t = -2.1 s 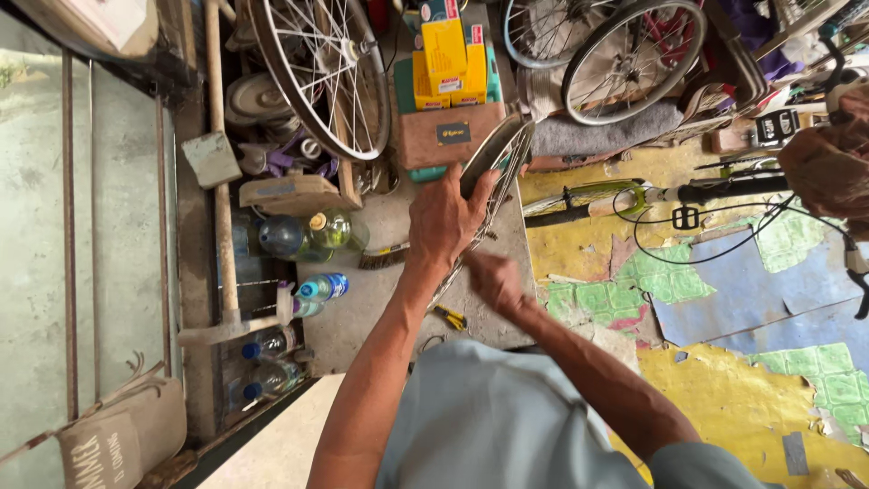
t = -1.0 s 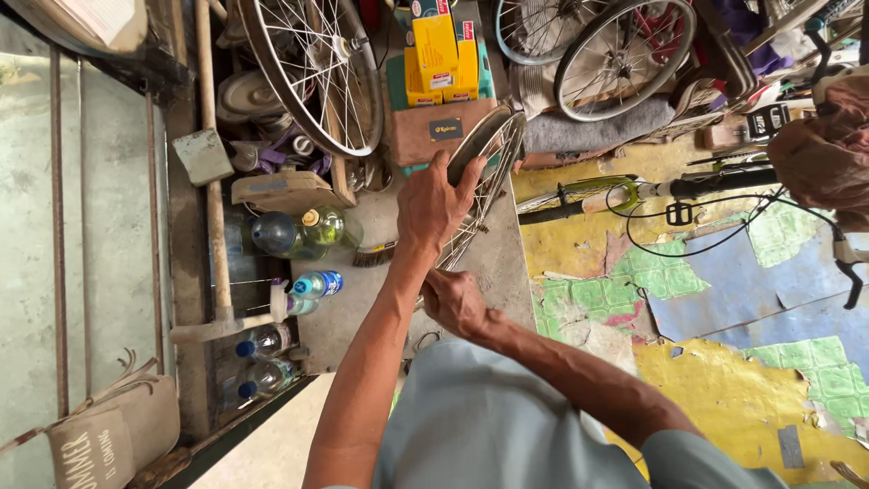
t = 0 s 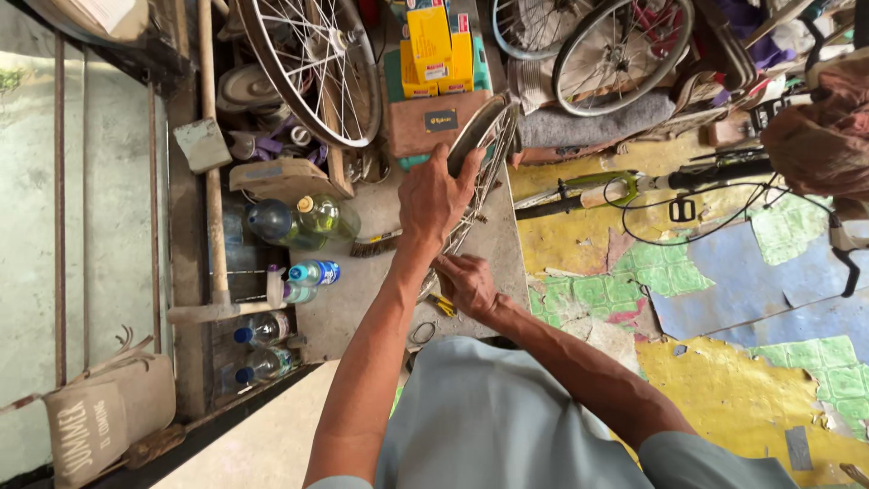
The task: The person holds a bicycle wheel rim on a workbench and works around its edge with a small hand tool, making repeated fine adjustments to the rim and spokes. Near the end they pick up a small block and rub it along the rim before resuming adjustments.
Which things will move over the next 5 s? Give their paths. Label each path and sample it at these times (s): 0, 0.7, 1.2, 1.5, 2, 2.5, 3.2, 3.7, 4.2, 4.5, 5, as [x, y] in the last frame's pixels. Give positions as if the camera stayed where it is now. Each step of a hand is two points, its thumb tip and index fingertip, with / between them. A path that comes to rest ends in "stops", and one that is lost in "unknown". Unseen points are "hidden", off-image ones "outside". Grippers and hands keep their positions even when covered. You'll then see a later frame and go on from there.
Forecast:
small spoked metal bicycle wheel: [474, 190] [474, 195] [480, 190] [476, 191] [479, 192] [478, 195] [477, 194] [478, 198] [479, 197] [478, 192] [455, 220]
left hand: [481, 150]/[452, 159] [479, 147]/[450, 157] [492, 151]/[461, 156] [485, 152]/[455, 162] [494, 154]/[463, 163] [491, 162]/[460, 165] [489, 160]/[458, 161] [487, 161]/[459, 167] [495, 158]/[464, 172] [481, 220]/[442, 188] [458, 186]/[428, 186]
right hand: [438, 271]/[428, 263] [454, 262]/[443, 239] [448, 267]/[447, 266] [462, 253]/[450, 240] [467, 252]/[463, 251] [466, 255]/[463, 257] [453, 280]/[445, 274] [467, 243]/[455, 225] [459, 275]/[454, 272] [478, 240]/[471, 229] [468, 244]/[459, 215]

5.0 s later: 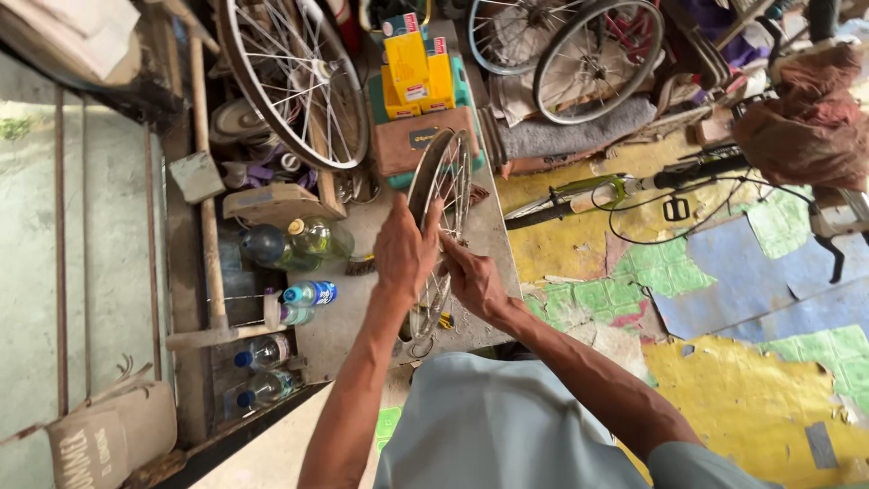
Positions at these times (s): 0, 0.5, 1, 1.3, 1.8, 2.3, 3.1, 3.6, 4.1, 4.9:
small spoked metal bicycle wheel: [439, 234] [454, 221] [450, 221] [450, 220] [452, 219] [452, 218] [466, 213] [458, 216] stops
small brown sanding block: hidden hidden hidden [458, 214] [452, 238] [447, 237] hidden hidden hidden hidden
left hand: [439, 200]/[411, 203] [456, 175]/[438, 185] [445, 171]/[435, 179] [440, 167]/[439, 181] [440, 165]/[437, 182] [437, 160]/[433, 177] [461, 159]/[455, 177] [450, 159]/[445, 174] stops
right hand: [455, 256]/[444, 228] [464, 232]/[454, 209] [459, 222]/[449, 206] [459, 222]/[452, 207] [461, 257]/[453, 235] [455, 259]/[443, 231] [456, 252]/[449, 261] [442, 264]/[437, 264] [449, 262]/[441, 265] [440, 264]/[434, 270]

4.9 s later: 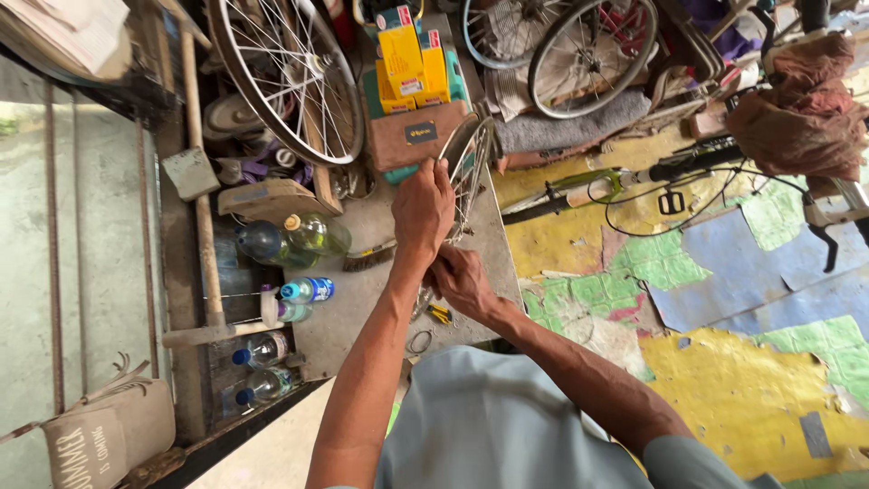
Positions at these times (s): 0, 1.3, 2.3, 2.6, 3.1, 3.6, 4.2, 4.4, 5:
small spoked metal bicycle wheel: [455, 213] [454, 211] [457, 211] [459, 207] [460, 209] [454, 215] [440, 227] [444, 222] [457, 217]
left hand: [444, 161]/[440, 176] [442, 157]/[439, 175] [448, 155]/[444, 170] [451, 155]/[446, 171] [452, 156]/[448, 173] [454, 154]/[444, 172] [428, 183]/[428, 190] [440, 187]/[435, 191] [449, 180]/[443, 191]
right hand: [435, 260]/[430, 267] [439, 254]/[434, 258] [455, 245]/[448, 242] [449, 247]/[443, 249] [446, 254]/[441, 258] [448, 241]/[443, 240] [456, 217]/[448, 225] [458, 220]/[451, 228] [463, 230]/[451, 217]

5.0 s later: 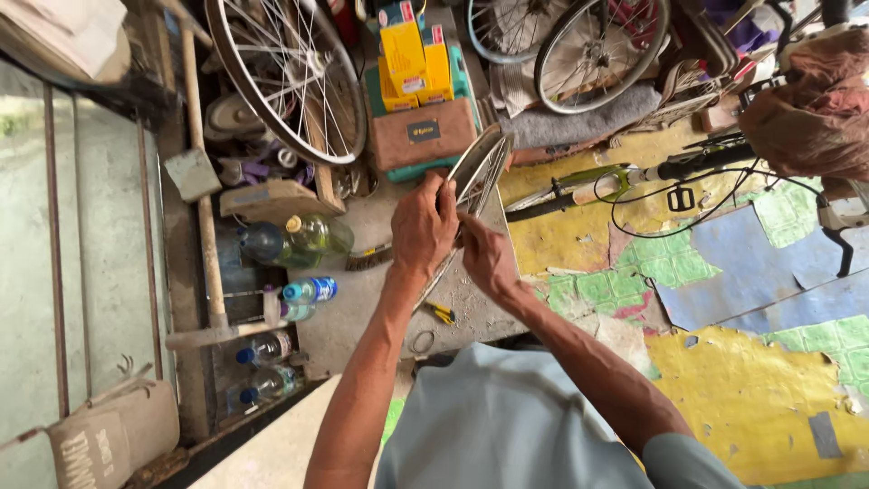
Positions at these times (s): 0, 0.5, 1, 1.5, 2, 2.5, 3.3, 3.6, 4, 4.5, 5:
left hand: [451, 180]/[445, 191] [436, 190]/[440, 196] [455, 177]/[445, 187] [459, 175]/[446, 184] [456, 172]/[443, 184] [451, 173]/[441, 188] [448, 166]/[436, 181] [453, 167]/[438, 179] [456, 163]/[441, 178] [458, 163]/[444, 181] [457, 171]/[442, 185]
right hand: [466, 229]/[454, 216] [468, 235]/[456, 213] [459, 230]/[451, 226] [457, 227]/[451, 219] [457, 223]/[451, 219] [456, 224]/[451, 223] [451, 219]/[447, 216] [451, 220]/[445, 217] [461, 220]/[453, 210] [463, 220]/[457, 218] [475, 229]/[465, 217]

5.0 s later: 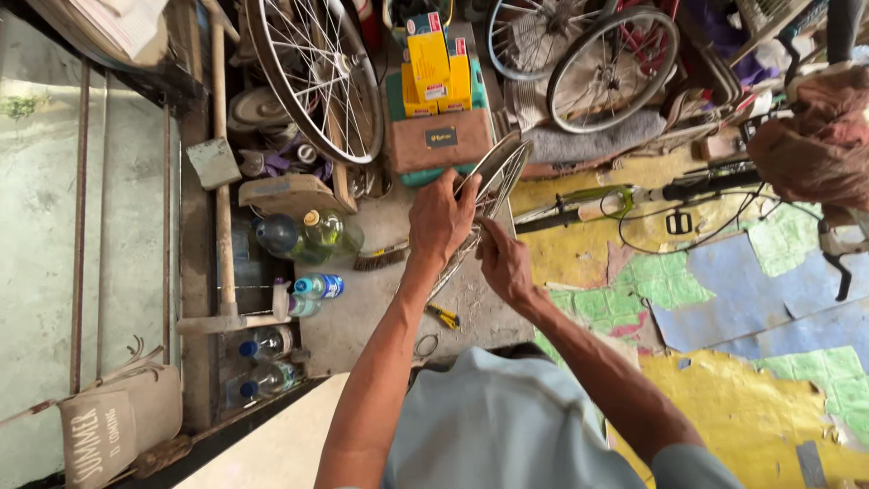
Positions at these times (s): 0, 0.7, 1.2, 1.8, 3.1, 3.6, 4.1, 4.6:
small brown sanding block: hidden hidden [452, 248] [499, 228] [491, 230] [490, 236] [505, 229] [487, 237]
left hand: [476, 177]/[459, 190] [470, 168]/[454, 179] [459, 173]/[446, 191] [478, 168]/[466, 181] [477, 163]/[465, 183] [498, 164]/[470, 185] [485, 160]/[463, 162] [488, 159]/[461, 152]
right hand: [487, 236]/[477, 224] [449, 272]/[445, 271] [459, 264]/[446, 244] [496, 232]/[487, 217] [498, 238]/[491, 223] [495, 243]/[490, 226] [508, 243]/[503, 223] [484, 243]/[477, 229]

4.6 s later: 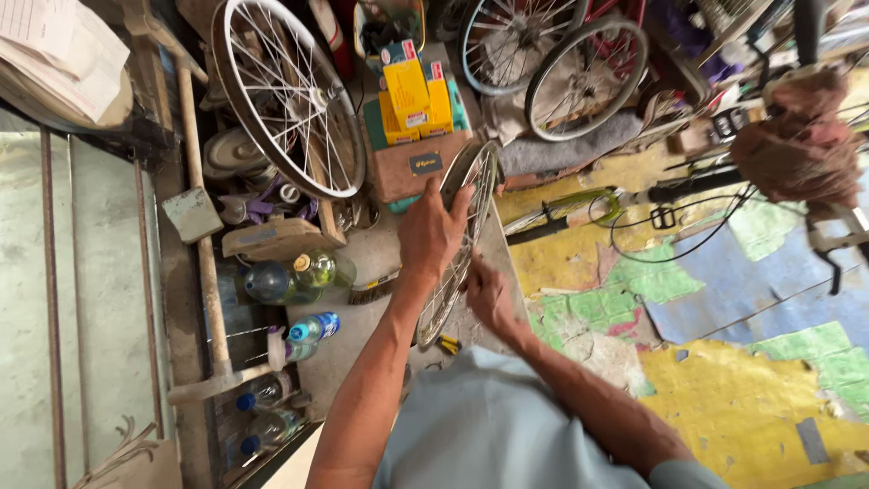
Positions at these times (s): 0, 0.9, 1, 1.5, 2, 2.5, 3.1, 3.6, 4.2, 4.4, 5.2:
small spoked metal bicycle wheel: [458, 240] [454, 247] [453, 246] [445, 249] [442, 250] [440, 251] [451, 249] [468, 238] [472, 213] [481, 207] [487, 213]
small brown sanding block: [475, 257] [472, 266] [466, 268] [455, 274] [452, 272] [459, 278] [486, 248] [517, 178] [501, 179] [511, 176] [535, 184]
left hand: [471, 183]/[442, 177] [459, 204]/[432, 200] [455, 200]/[427, 199] [443, 203]/[417, 200] [439, 206]/[417, 210] [438, 209]/[413, 217] [457, 214]/[421, 190] [503, 243]/[487, 208] [493, 235]/[491, 224] [492, 229]/[492, 217] [501, 231]/[495, 230]
right hand: [473, 263]/[465, 249] [471, 269]/[458, 259] [461, 272]/[449, 259] [452, 274]/[444, 264] [450, 276]/[442, 269] [454, 279]/[443, 276] [499, 257]/[483, 249] [533, 201]/[514, 175] [512, 201]/[496, 180] [519, 203]/[504, 181] [536, 204]/[527, 190]

